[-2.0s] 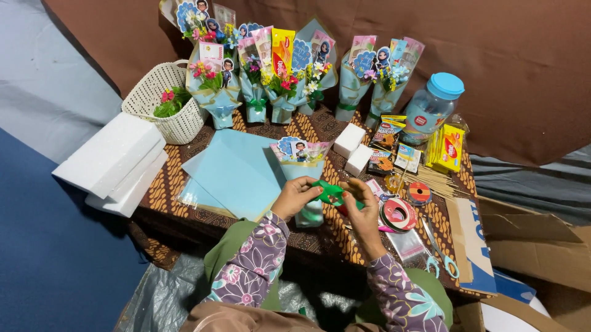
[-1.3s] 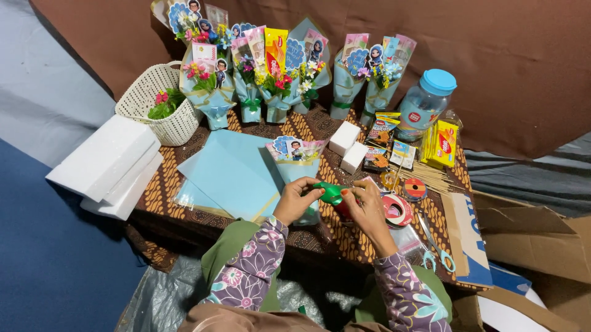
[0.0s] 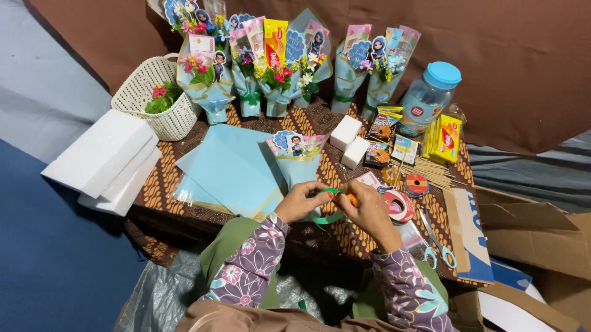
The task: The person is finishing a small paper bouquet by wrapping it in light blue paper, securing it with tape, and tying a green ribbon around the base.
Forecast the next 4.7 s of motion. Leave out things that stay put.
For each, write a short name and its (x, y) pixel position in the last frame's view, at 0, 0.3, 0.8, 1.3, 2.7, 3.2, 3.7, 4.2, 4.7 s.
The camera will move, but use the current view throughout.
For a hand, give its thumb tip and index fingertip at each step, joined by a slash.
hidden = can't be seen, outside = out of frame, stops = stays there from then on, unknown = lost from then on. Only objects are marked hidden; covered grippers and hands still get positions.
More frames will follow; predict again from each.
green satin ribbon: (331, 193) (331, 195) (332, 209) (331, 190) (306, 169) (325, 189) (324, 186) (330, 199) (327, 183)
left hand: (331, 195)/(332, 188) (321, 196)/(324, 196) (311, 180)/(312, 179) (327, 185)/(325, 180) (306, 170)/(304, 185) (321, 186)/(318, 200) (324, 188)/(320, 203) (340, 204)/(339, 208) (324, 183)/(329, 185)
right hand: (340, 198)/(345, 196) (352, 197)/(345, 186) (350, 216)/(338, 213) (328, 206)/(322, 197) (309, 228)/(323, 198) (328, 202)/(332, 182) (334, 198)/(343, 173) (339, 205)/(342, 204) (330, 189)/(329, 188)

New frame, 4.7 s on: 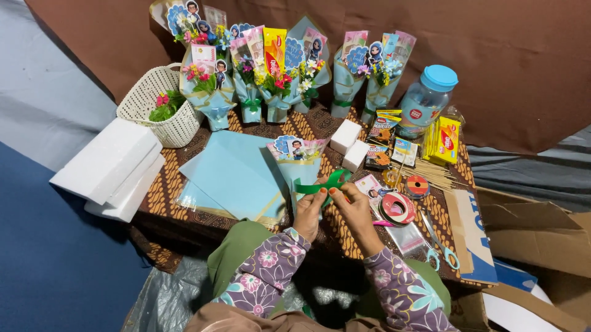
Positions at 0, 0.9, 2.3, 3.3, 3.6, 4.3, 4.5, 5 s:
green satin ribbon: (328, 185) (350, 177) (325, 183) (329, 184) (331, 183) (327, 183) (326, 184) (331, 195)
left hand: (325, 186)/(330, 187) (325, 189)/(327, 186) (322, 188)/(317, 188) (327, 191)/(319, 182) (325, 192)/(321, 182) (331, 193)/(328, 187) (330, 193)/(328, 187) (337, 198)/(335, 193)
right hand: (331, 192)/(331, 191) (352, 179)/(349, 180) (325, 190)/(328, 188) (331, 189)/(331, 191) (336, 190)/(336, 192) (334, 189)/(345, 185) (341, 192)/(339, 187) (336, 179)/(332, 188)

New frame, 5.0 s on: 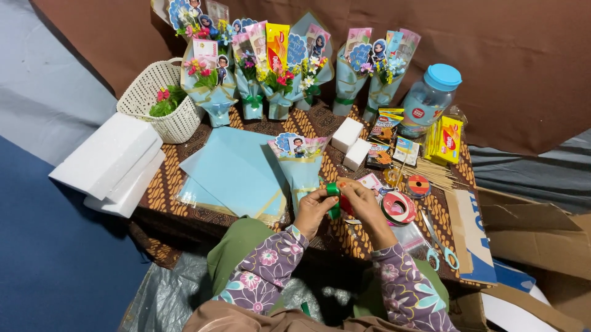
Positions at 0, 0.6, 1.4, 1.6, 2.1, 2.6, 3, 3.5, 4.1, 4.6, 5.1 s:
green satin ribbon: (332, 194) (334, 190) (320, 187) (321, 187) (330, 200) (341, 203) (327, 188) (327, 189) (330, 188) (325, 186) (330, 189)
left hand: (339, 197)/(336, 192) (337, 196)/(335, 193) (324, 184)/(318, 175) (324, 186)/(318, 172) (332, 195)/(327, 181) (339, 208)/(333, 180) (322, 195)/(310, 171) (321, 195)/(308, 166) (330, 196)/(325, 183) (327, 193)/(327, 189) (324, 199)/(328, 199)
right hand: (338, 177)/(334, 187) (336, 189)/(338, 191) (324, 200)/(322, 201) (328, 202)/(322, 199) (346, 183)/(340, 182) (355, 173)/(352, 171) (332, 197)/(331, 196) (336, 188)/(334, 182) (336, 180)/(336, 182) (328, 185)/(329, 182) (323, 187)/(324, 182)

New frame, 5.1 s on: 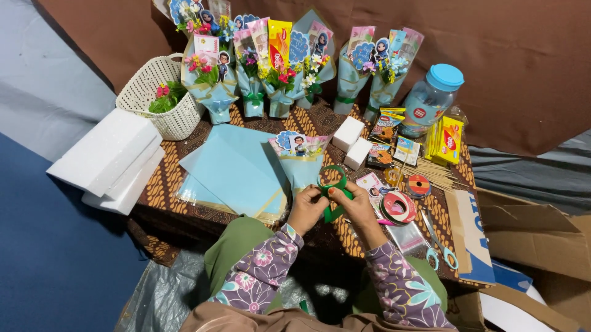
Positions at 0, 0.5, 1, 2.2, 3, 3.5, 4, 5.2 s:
green satin ribbon: (332, 188) (329, 189) (321, 184) (307, 185) (311, 180) (307, 175) (303, 174) (321, 180)
left hand: (327, 198)/(331, 198) (326, 187)/(325, 186) (318, 187)/(307, 178) (302, 184)/(298, 187) (310, 187)/(294, 172) (304, 181)/(291, 164) (298, 176)/(285, 164) (320, 193)/(310, 166)
right hand: (326, 186)/(327, 181) (328, 187)/(329, 188) (324, 188)/(325, 186) (316, 190)/(317, 191) (320, 191)/(329, 164) (332, 182)/(339, 182) (321, 193)/(320, 199) (328, 190)/(328, 184)

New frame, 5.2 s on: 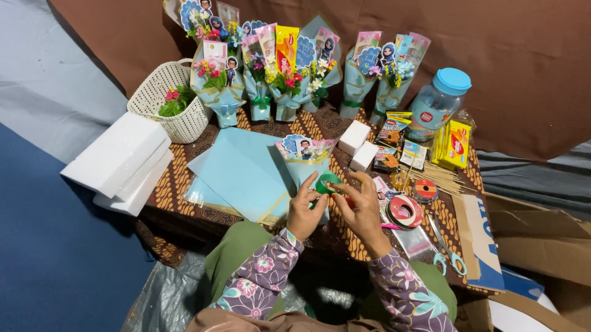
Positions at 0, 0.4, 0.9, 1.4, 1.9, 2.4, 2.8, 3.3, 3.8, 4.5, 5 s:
green satin ribbon: (328, 184) (331, 194) (329, 203) (332, 202) (328, 206) (328, 201) (331, 204) (334, 213) (323, 194) (335, 181) (340, 161)
left hand: (326, 198)/(317, 171) (337, 209)/(326, 177) (329, 202)/(327, 205) (329, 201)/(326, 206) (331, 204)/(331, 198) (329, 202)/(328, 197) (332, 208)/(334, 205) (336, 216)/(337, 204) (322, 198)/(323, 193) (313, 172)/(315, 165) (326, 167)/(337, 148)
right hand: (335, 195)/(335, 189) (335, 205)/(338, 203) (337, 208)/(340, 200) (341, 200)/(341, 194) (336, 197)/(337, 197) (337, 202)/(339, 203) (335, 203)/(333, 189) (334, 199)/(338, 204) (346, 188)/(351, 187) (362, 196)/(362, 204) (380, 192)/(383, 180)

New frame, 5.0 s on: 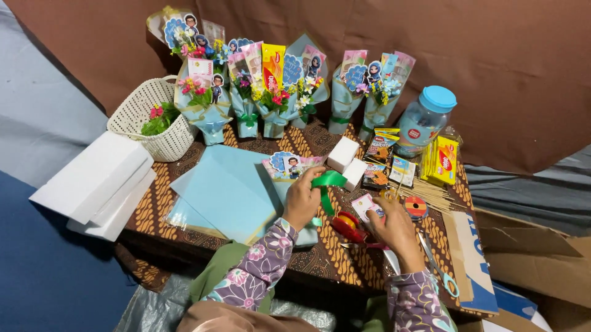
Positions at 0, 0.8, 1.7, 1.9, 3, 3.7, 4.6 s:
green satin ribbon: (328, 183) (336, 209) (312, 215) (310, 216) (306, 213) (324, 215) (326, 228)
light blue paper bouquet with boy sticker: (291, 183) (291, 183) (291, 183) (291, 183) (291, 183) (315, 175) (328, 177)
left hand: (313, 189)/(324, 169) (323, 207)/(322, 203) (291, 217)/(281, 219) (290, 218)/(281, 219) (291, 217)/(290, 217) (302, 219)/(300, 216) (308, 222)/(302, 224)
right hand: (369, 213)/(373, 200) (350, 210)/(350, 214) (334, 214)/(338, 218) (334, 215)/(338, 219) (327, 221)/(319, 213) (344, 205)/(338, 203) (341, 210)/(335, 206)

